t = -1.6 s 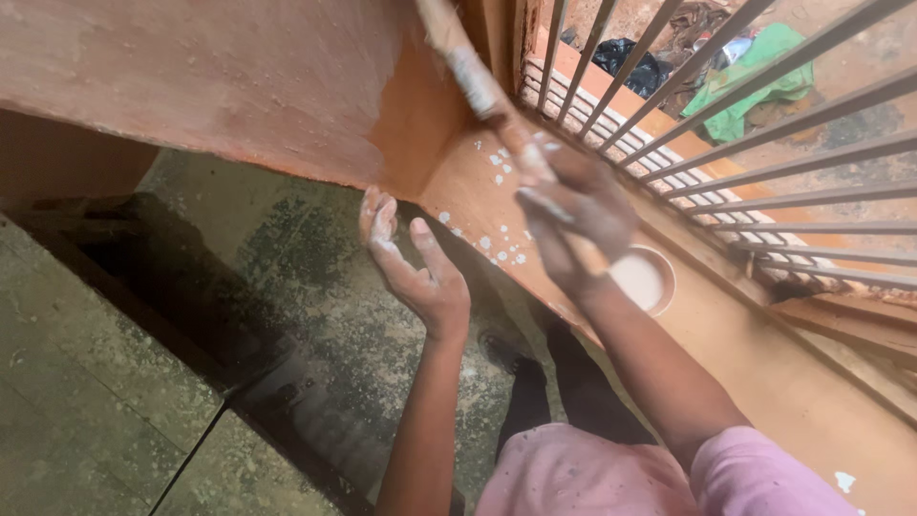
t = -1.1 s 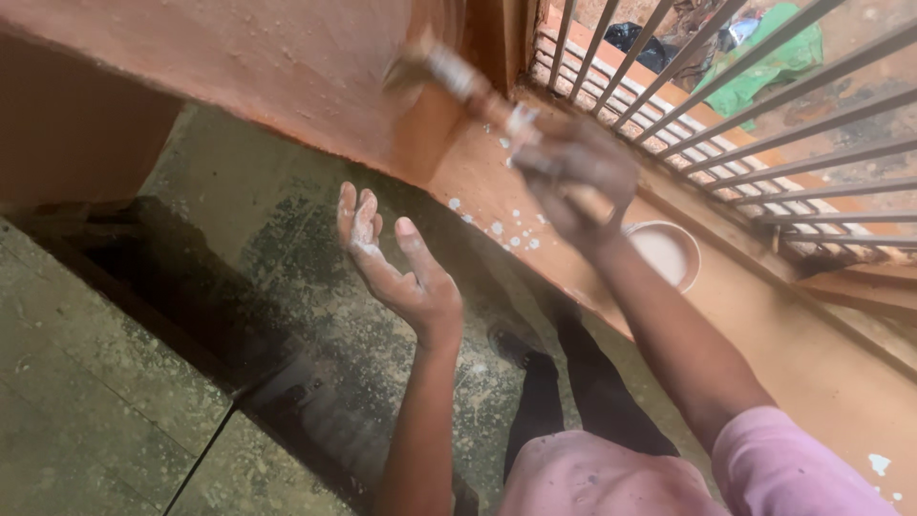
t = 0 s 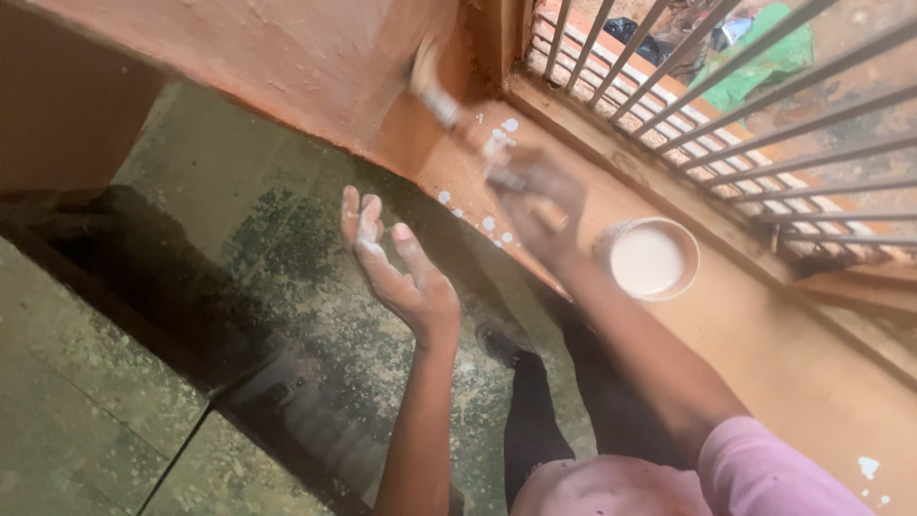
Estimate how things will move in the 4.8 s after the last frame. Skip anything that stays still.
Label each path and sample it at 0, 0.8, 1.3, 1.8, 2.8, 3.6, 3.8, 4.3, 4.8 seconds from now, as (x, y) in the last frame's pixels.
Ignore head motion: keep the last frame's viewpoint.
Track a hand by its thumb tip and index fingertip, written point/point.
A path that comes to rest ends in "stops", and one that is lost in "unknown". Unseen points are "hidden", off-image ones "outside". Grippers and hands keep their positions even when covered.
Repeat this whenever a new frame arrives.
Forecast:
wooden-handled paintbrush: (474, 136) (436, 205) (536, 77) (491, 141) (468, 154) (454, 196) (476, 152) (457, 182) (506, 125)
left hand: (398, 224)/(372, 199) (400, 223)/(362, 204) (424, 226)/(394, 206) (442, 222)/(412, 202) (424, 232)/(398, 214) (431, 235)/(407, 220) (439, 238)/(414, 222) (438, 237)/(414, 221) (444, 247)/(419, 229)
right hand: (490, 183)/(505, 169) (476, 244)/(461, 230) (542, 129)/(551, 117) (502, 180)/(499, 164) (489, 191)/(483, 176) (486, 227)/(477, 215) (500, 181)/(495, 164) (482, 212)/(475, 199) (514, 164)/(516, 152)

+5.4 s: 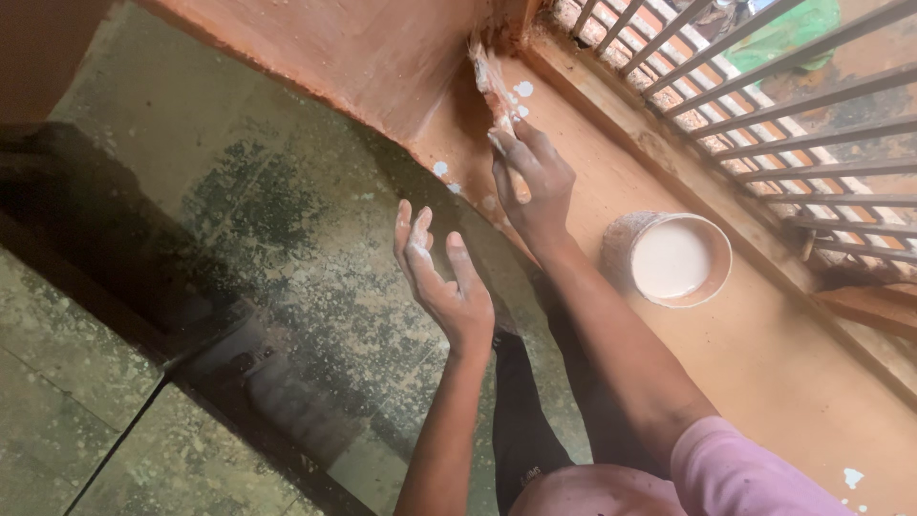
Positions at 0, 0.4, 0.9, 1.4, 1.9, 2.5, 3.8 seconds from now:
wooden-handled paintbrush: (499, 109) (513, 89) (500, 108) (500, 109) (437, 156) (474, 144) (491, 117)
left hand: (452, 235)/(426, 209) (461, 240)/(438, 215) (446, 252)/(422, 229) (442, 258)/(415, 234) (439, 260)/(409, 232) (468, 280)/(438, 250) (458, 236)/(427, 202)
right hand: (496, 151)/(496, 134) (505, 143)/(502, 131) (507, 144)/(512, 127) (509, 129)/(506, 116) (459, 186)/(449, 167) (475, 177)/(459, 161) (497, 159)/(477, 137)

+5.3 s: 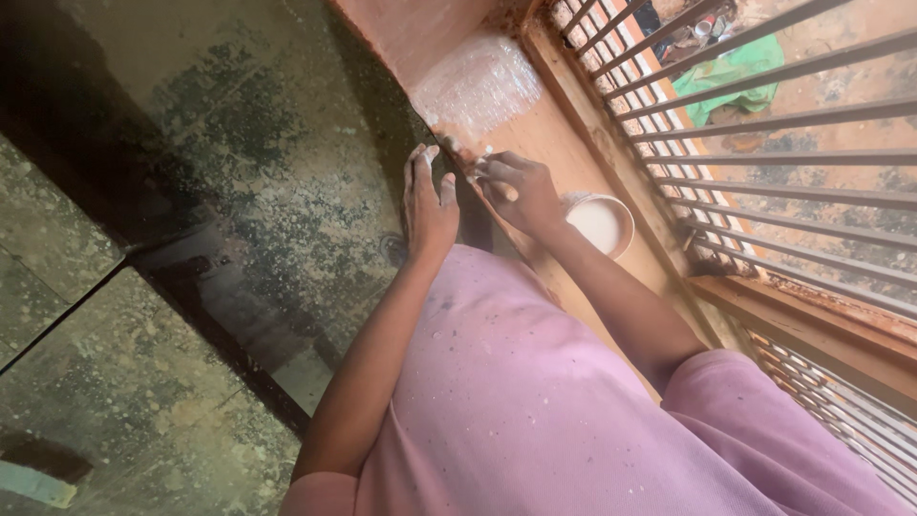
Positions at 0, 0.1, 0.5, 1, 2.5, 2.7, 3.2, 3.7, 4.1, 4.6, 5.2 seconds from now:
wooden-handled paintbrush: (471, 161) (476, 155) (505, 130) (473, 115) (483, 168) (459, 172) (485, 175) (473, 200) (523, 220) (627, 257) (653, 257)
left hand: (450, 176)/(432, 145) (450, 176)/(434, 146) (438, 178)/(420, 149) (422, 186)/(395, 158) (442, 190)/(422, 165) (430, 188)/(410, 163) (439, 191)/(423, 163) (424, 220)/(409, 194) (431, 229)/(418, 206) (492, 232)/(484, 210) (508, 234)/(497, 212)
right hand: (487, 185)/(481, 170) (493, 172)/(486, 159) (504, 164)/(498, 142) (484, 134)/(478, 117) (479, 198)/(476, 184) (476, 197)/(467, 183) (500, 185)/(499, 171) (483, 221)/(480, 206) (539, 232)/(533, 216) (637, 263)/(640, 251) (659, 268)/(662, 248)

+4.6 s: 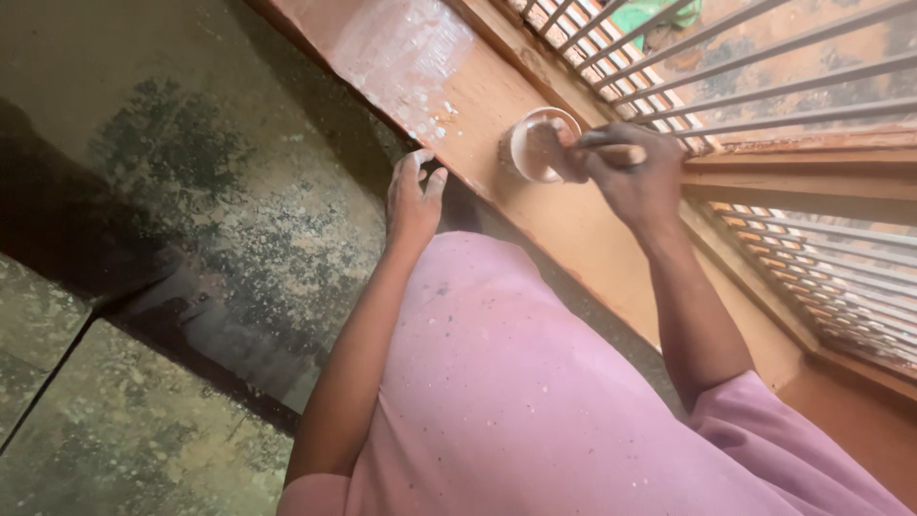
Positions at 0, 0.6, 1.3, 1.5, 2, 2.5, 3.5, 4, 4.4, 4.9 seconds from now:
wooden-handled paintbrush: (573, 146) (600, 141) (602, 204) (634, 173) (635, 178) (646, 177) (493, 62) (434, 109) (458, 65) (464, 50)
left hand: (443, 172)/(429, 152) (460, 172)/(444, 154) (458, 172)/(443, 153) (459, 174)/(444, 153) (454, 168)/(437, 149) (449, 165)/(434, 148) (419, 151)/(398, 136) (406, 168)/(385, 154) (416, 158)/(396, 141) (411, 164)/(389, 147)
right hand: (585, 149)/(585, 136) (609, 152)/(607, 130) (621, 243)/(620, 225) (667, 190)/(675, 180) (674, 189)/(678, 176) (683, 187)/(691, 173) (505, 91)/(497, 74) (450, 120)/(439, 109) (467, 98)/(453, 87) (476, 69)/(467, 55)

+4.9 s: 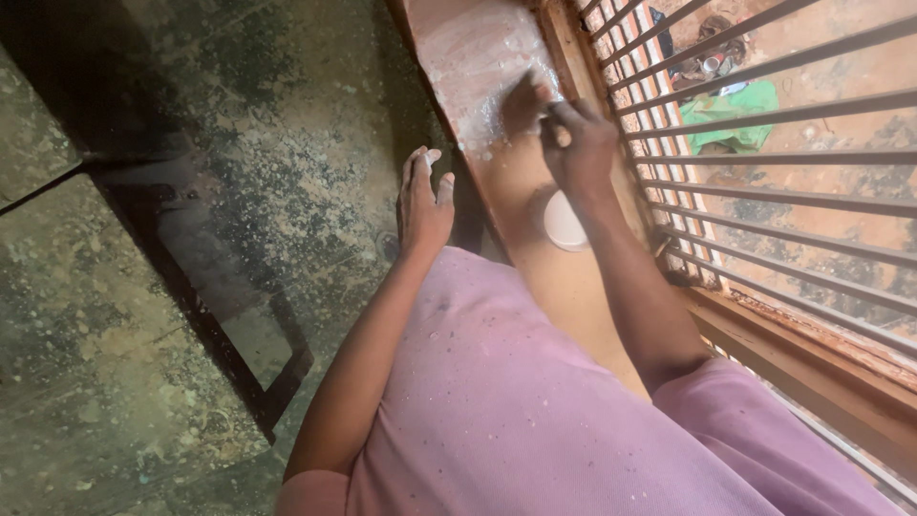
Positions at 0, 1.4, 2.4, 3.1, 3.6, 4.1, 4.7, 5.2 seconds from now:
wooden-handled paintbrush: (543, 100) (500, 176) (666, 254) (662, 229) (598, 146) (590, 173) (585, 204) (556, 190)
small round paint tub: (567, 219) (567, 219) (563, 213) (528, 164) (503, 105) stops
left hand: (448, 177)/(435, 152) (434, 199)/(427, 181) (540, 202)/(524, 206) (497, 157)/(485, 162) (476, 102)/(466, 101) (483, 160)/(472, 136) (492, 207)/(486, 172) (487, 210)/(479, 180)
right hand: (546, 122)/(544, 107) (495, 195)/(497, 180) (689, 291)/(704, 275) (697, 266)/(714, 252) (619, 176)/(632, 167) (583, 197)/(593, 186) (580, 234)/(579, 222) (550, 217)/(547, 206)

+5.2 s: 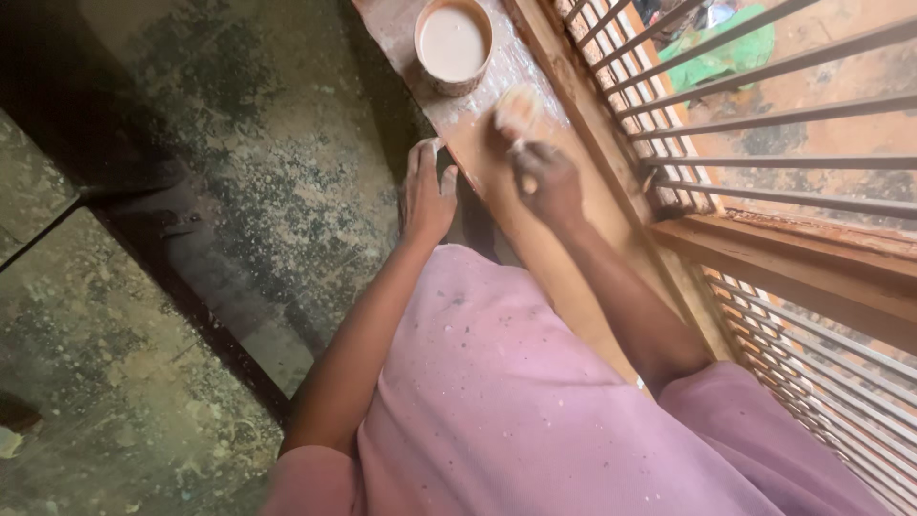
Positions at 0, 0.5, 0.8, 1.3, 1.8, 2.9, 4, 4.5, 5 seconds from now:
wooden-handled paintbrush: (517, 133) (539, 117) (443, 170) (531, 138) (522, 164) (556, 140) (553, 183) (539, 197) (493, 247)
left hand: (452, 168)/(438, 138) (424, 170)/(410, 137) (407, 169)/(392, 139) (417, 190)/(406, 162) (438, 192)/(428, 167) (472, 205)/(459, 177) (460, 223)/(448, 200) (448, 250)/(437, 227) (455, 245)/(442, 222)
right hand: (517, 164)/(511, 151) (533, 134)/(533, 120) (453, 198)/(445, 186) (528, 157)/(525, 150) (536, 184)/(533, 167) (560, 183)/(550, 170) (553, 209)/(549, 197) (553, 209)/(552, 198) (511, 271)/(507, 262)

